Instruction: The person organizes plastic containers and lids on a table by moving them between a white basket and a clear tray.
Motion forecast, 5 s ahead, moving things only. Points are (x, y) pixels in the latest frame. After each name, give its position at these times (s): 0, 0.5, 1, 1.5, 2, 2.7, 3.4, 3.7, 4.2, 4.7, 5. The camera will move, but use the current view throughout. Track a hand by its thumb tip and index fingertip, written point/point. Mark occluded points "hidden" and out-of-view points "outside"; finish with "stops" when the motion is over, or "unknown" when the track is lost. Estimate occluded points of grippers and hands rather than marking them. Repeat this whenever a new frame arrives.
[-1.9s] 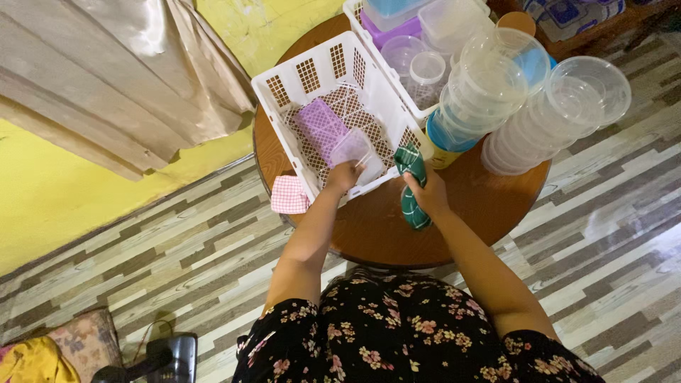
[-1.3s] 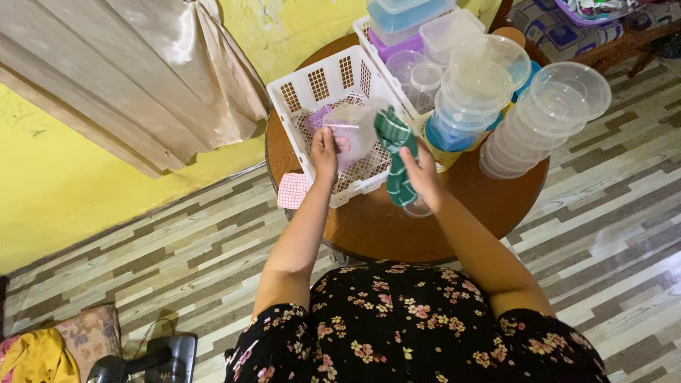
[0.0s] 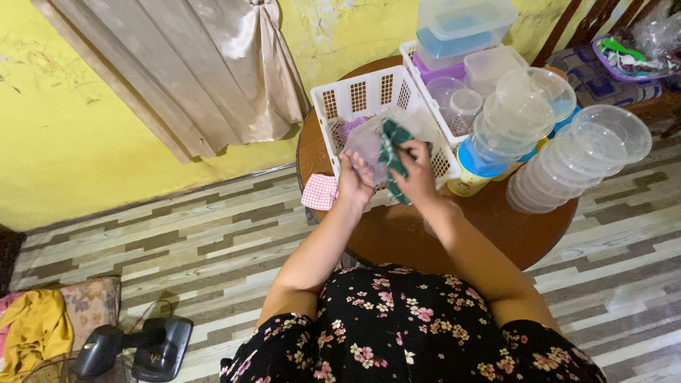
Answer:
green checked cloth: (396, 157) (431, 171) (428, 170) (392, 168) (417, 169) (401, 179) (420, 197) stops
clear rectangular container: (376, 144) (384, 150) (387, 159) (386, 174) (345, 149) (379, 169) (494, 218) (497, 220) (484, 205) (478, 206) (497, 199)
small round clear cup: (442, 218) (442, 218) (442, 218) (442, 218) (442, 218) (442, 218) (442, 218) (439, 202) (471, 185) (492, 198) (495, 196)
left hand: (341, 152)/(351, 151) (347, 152)/(360, 151) (377, 169)/(357, 139) (368, 157)/(392, 164) (320, 151)/(340, 152) (348, 170)/(367, 174) (428, 232)/(433, 213) (417, 222)/(428, 218) (444, 212)/(454, 210) (452, 218)/(473, 208) (428, 193)/(444, 180)
right hand: (390, 170)/(395, 151) (426, 151)/(427, 146) (434, 148)/(429, 142) (385, 190)/(382, 164) (425, 177)/(424, 169) (419, 175)/(418, 167) (499, 235)/(508, 226) (501, 240)/(506, 231) (484, 229)/(488, 222) (495, 220)/(500, 211) (473, 192)/(472, 181)

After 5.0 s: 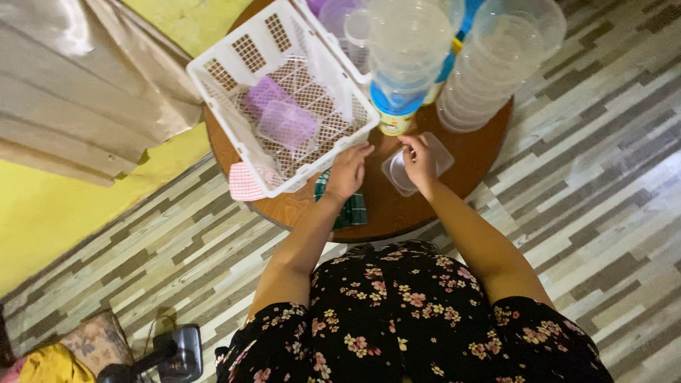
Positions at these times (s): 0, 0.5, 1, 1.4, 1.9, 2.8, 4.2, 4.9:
green checked cloth: (346, 204) (346, 204) (346, 204) (346, 204) (338, 199) (273, 160) (330, 144) (310, 138)
clear rectangular container: (288, 124) (288, 124) (303, 144) (297, 147) (286, 129) (304, 135) (316, 118) (318, 138)
left hand: (360, 165)/(371, 147) (319, 154)/(310, 137) (326, 162)/(322, 152) (328, 159)/(329, 158) (315, 147)/(308, 139) (289, 134)/(303, 134) (269, 140)/(267, 133) (304, 149)/(317, 146)
right hand: (405, 147)/(401, 137) (376, 147)/(370, 138) (375, 161)/(371, 155) (366, 182)/(361, 174) (351, 192)/(352, 183) (331, 130)/(322, 101) (344, 119)/(345, 111) (324, 154)/(313, 121)

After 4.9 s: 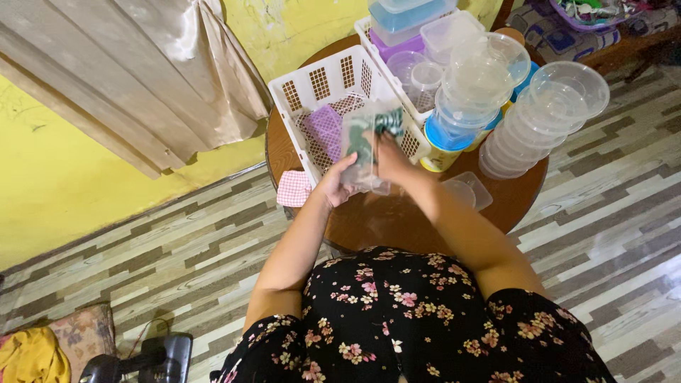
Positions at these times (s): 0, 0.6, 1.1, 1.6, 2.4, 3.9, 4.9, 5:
green checked cloth: (372, 136) (378, 141) (402, 165) stops
clear rectangular container: (369, 147) (317, 142) (362, 160) (475, 186) (493, 191) (461, 180) (459, 190) (459, 190)
small round clear cup: (459, 195) (459, 195) (459, 195) (452, 196) (443, 197) (447, 187) (453, 194) (453, 194)
left hand: (353, 155)/(362, 158) (309, 147)/(314, 142) (339, 166)/(359, 169) (416, 193)/(414, 191) (427, 213)/(413, 199) (425, 210)/(424, 204) (397, 188)/(397, 182) (382, 186)/(382, 180)
right hand: (367, 165)/(365, 133) (392, 188)/(371, 161) (385, 166)/(381, 154) (480, 205)/(497, 191) (504, 200)/(512, 191) (482, 209)/(473, 195) (455, 182)/(451, 174) (440, 181)/(436, 174)

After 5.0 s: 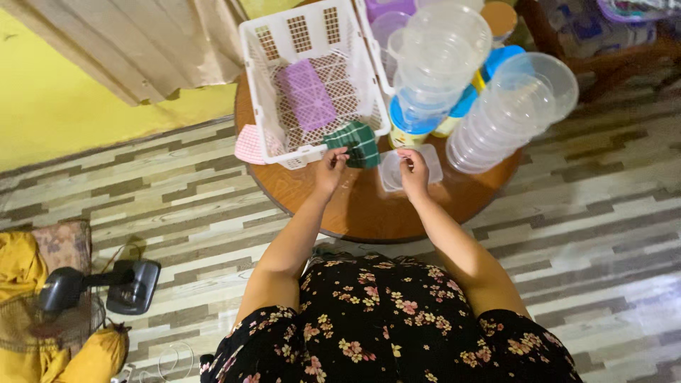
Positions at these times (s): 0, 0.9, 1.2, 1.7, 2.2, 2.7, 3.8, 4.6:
green checked cloth: (354, 144) (347, 160) (343, 158) (343, 154) (343, 151) (338, 138) (303, 132) (365, 86)
purple translucent tray: (308, 96) (308, 96) (306, 101) (311, 95) (331, 121) (312, 102) (313, 87) (284, 97)
left hand: (343, 156)/(345, 149) (309, 124)/(308, 118) (318, 119)/(314, 116) (320, 125)/(304, 119) (327, 131)/(318, 125) (292, 120)/(299, 114) (285, 121)/(297, 115) (224, 104)/(245, 90)
right hand: (403, 161)/(400, 153) (354, 152)/(362, 146) (352, 150)/(361, 152) (352, 147)/(359, 147) (351, 140)/(360, 148) (373, 105)/(365, 103) (306, 172)/(302, 142) (350, 84)/(356, 65)

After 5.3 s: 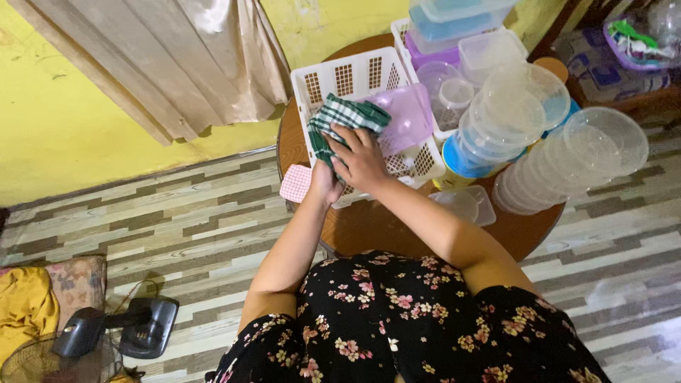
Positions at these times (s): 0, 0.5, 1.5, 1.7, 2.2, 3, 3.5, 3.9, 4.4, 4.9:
green checked cloth: (346, 122) (387, 124) (406, 205) (419, 211) stops
purple translucent tray: (385, 123) (357, 131) (368, 152) (375, 168) (444, 209) (472, 234) (486, 234) stops
left hand: (325, 138)/(344, 134) (330, 143)/(342, 131) (322, 173)/(318, 162) (326, 188)/(323, 177) (388, 211)/(384, 201) (424, 233)/(419, 217) (444, 187)/(438, 175) (458, 142)/(455, 139) (466, 118)/(466, 120) (473, 117)/(476, 120)
right hand: (335, 160)/(329, 138) (373, 139)/(373, 123) (399, 209)/(401, 198) (404, 191)/(401, 186) (475, 206)/(479, 196) (493, 238)/(505, 230) (507, 190)/(507, 179) (522, 148)/(533, 138) (529, 140)/(543, 130) (534, 136)/(526, 132)

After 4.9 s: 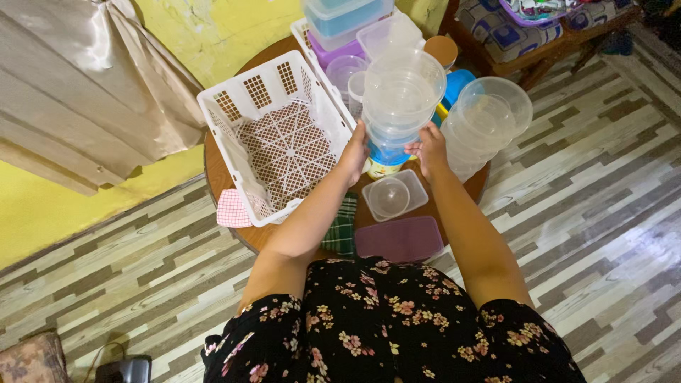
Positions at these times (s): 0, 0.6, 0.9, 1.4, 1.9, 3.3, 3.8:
round clear plastic tub: (404, 83) (404, 83) (404, 83) (415, 73) (328, 90) (298, 115) (286, 114)
left hand: (358, 122)/(367, 121) (367, 117)/(373, 111) (372, 100)/(361, 87) (386, 86)/(381, 68) (296, 118)/(297, 103) (285, 168)/(277, 155) (283, 163)/(276, 151)
right hand: (422, 126)/(415, 122) (424, 127)/(417, 122) (433, 118)/(437, 107) (440, 88)/(444, 68) (360, 114)/(360, 92) (311, 135)/(312, 127) (318, 136)/(320, 124)

